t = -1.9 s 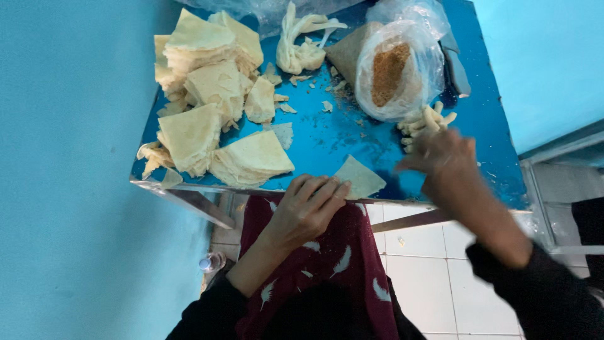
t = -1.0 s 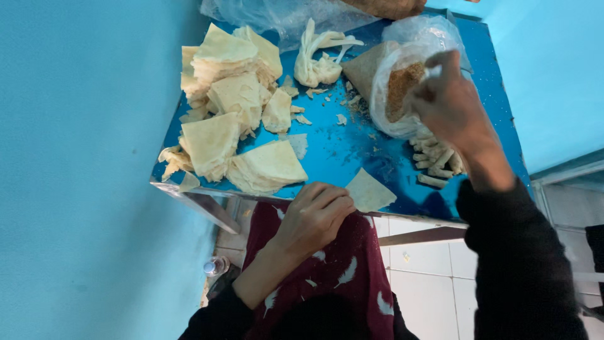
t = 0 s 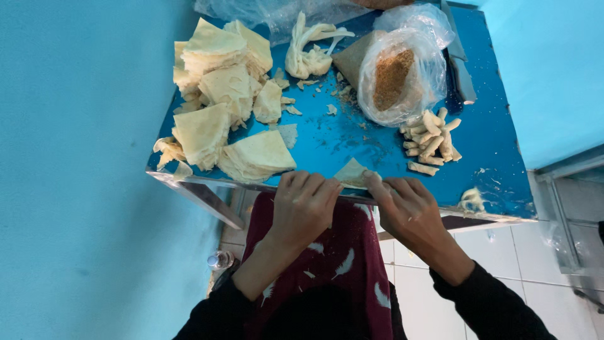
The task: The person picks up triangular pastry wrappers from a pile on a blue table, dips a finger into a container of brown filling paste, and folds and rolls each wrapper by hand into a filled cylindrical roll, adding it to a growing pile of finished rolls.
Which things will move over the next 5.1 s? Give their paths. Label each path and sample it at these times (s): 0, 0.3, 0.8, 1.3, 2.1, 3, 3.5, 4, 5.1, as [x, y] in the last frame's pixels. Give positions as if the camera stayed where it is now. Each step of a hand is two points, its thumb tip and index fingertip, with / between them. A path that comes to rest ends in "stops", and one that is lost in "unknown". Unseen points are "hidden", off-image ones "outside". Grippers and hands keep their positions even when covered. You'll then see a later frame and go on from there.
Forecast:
triangular pastry wrapper: [352, 175] [355, 179] [355, 179] [356, 175] [353, 169] [342, 168] [388, 137] [443, 100] [443, 100]
triangular pastry wrapper: hidden hidden hidden hidden hidden hidden hidden [266, 140] [366, 162]
left hand: [339, 188]/[335, 186] [340, 199]/[343, 187] [344, 202]/[348, 188] [350, 182]/[348, 176] [342, 181]/[344, 174] [351, 181]/[328, 138] [256, 178]/[248, 155] [269, 189]/[271, 158] [345, 193]/[351, 176]
right hand: [381, 191]/[370, 172] [385, 198]/[366, 179] [366, 206]/[375, 172] [363, 183]/[363, 135] [364, 181]/[366, 148] [361, 178]/[356, 141] [401, 124]/[413, 88] [287, 140]/[292, 115] [381, 146]/[385, 126]

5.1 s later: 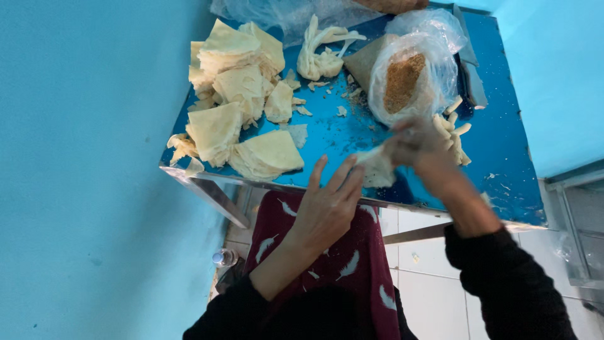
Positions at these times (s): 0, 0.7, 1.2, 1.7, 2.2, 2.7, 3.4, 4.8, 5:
triangular pastry wrapper: [374, 164] [354, 171] [364, 181] [364, 180] [366, 181] [365, 178] [365, 180] [361, 180] [359, 181]
left hand: [353, 194]/[359, 178] [349, 189]/[348, 172] [340, 194]/[344, 184] [340, 194]/[347, 184] [343, 195]/[349, 185] [343, 192]/[346, 182] [346, 196]/[344, 188] [342, 199]/[350, 187] [347, 198]/[353, 187]
right hand: [389, 149]/[394, 129] [368, 184]/[372, 159] [526, 232]/[487, 205] [424, 186]/[388, 164] [417, 172]/[399, 155] [400, 95]/[405, 63] [403, 106]/[421, 78] [373, 206]/[377, 184] [373, 199]/[390, 165]

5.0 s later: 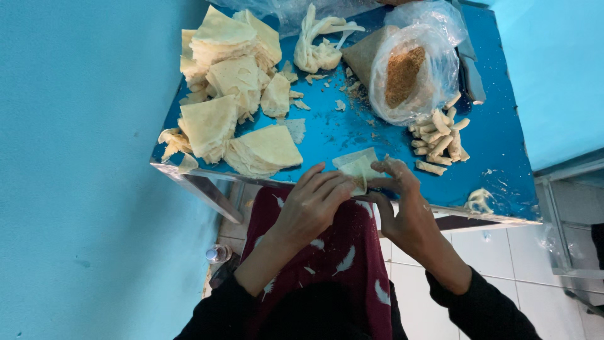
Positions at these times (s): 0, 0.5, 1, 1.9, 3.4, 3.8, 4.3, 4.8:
triangular pastry wrapper: [357, 177] [358, 178] [361, 173] [362, 169] [364, 167] [365, 164] [366, 160] [368, 156]
left hand: [344, 195]/[351, 183] [348, 197]/[350, 182] [351, 181]/[356, 178] [346, 167]/[351, 173] [353, 171]/[349, 170] [347, 162]/[352, 164] [349, 176]/[348, 169] [363, 203]/[367, 149]
right hand: [370, 196]/[389, 162] [364, 201]/[380, 155] [363, 189]/[375, 147] [372, 182]/[376, 143] [373, 171]/[382, 144] [375, 174]/[379, 143] [380, 176]/[381, 156] [404, 182]/[389, 146]

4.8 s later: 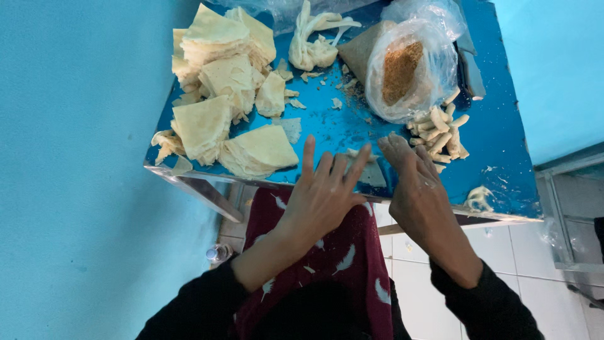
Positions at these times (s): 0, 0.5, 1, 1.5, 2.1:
thin translucent pastry wrapper: [370, 172] [370, 172] [370, 172] [370, 172] [355, 166]
left hand: [362, 203]/[364, 147] [352, 199]/[353, 168] [347, 156]/[338, 152] [341, 161]/[332, 154] [338, 159]/[330, 152]
right hand: [403, 181]/[386, 144] [425, 127]/[455, 102] [389, 84]/[402, 61] [384, 89]/[407, 49] [375, 180]/[367, 152]

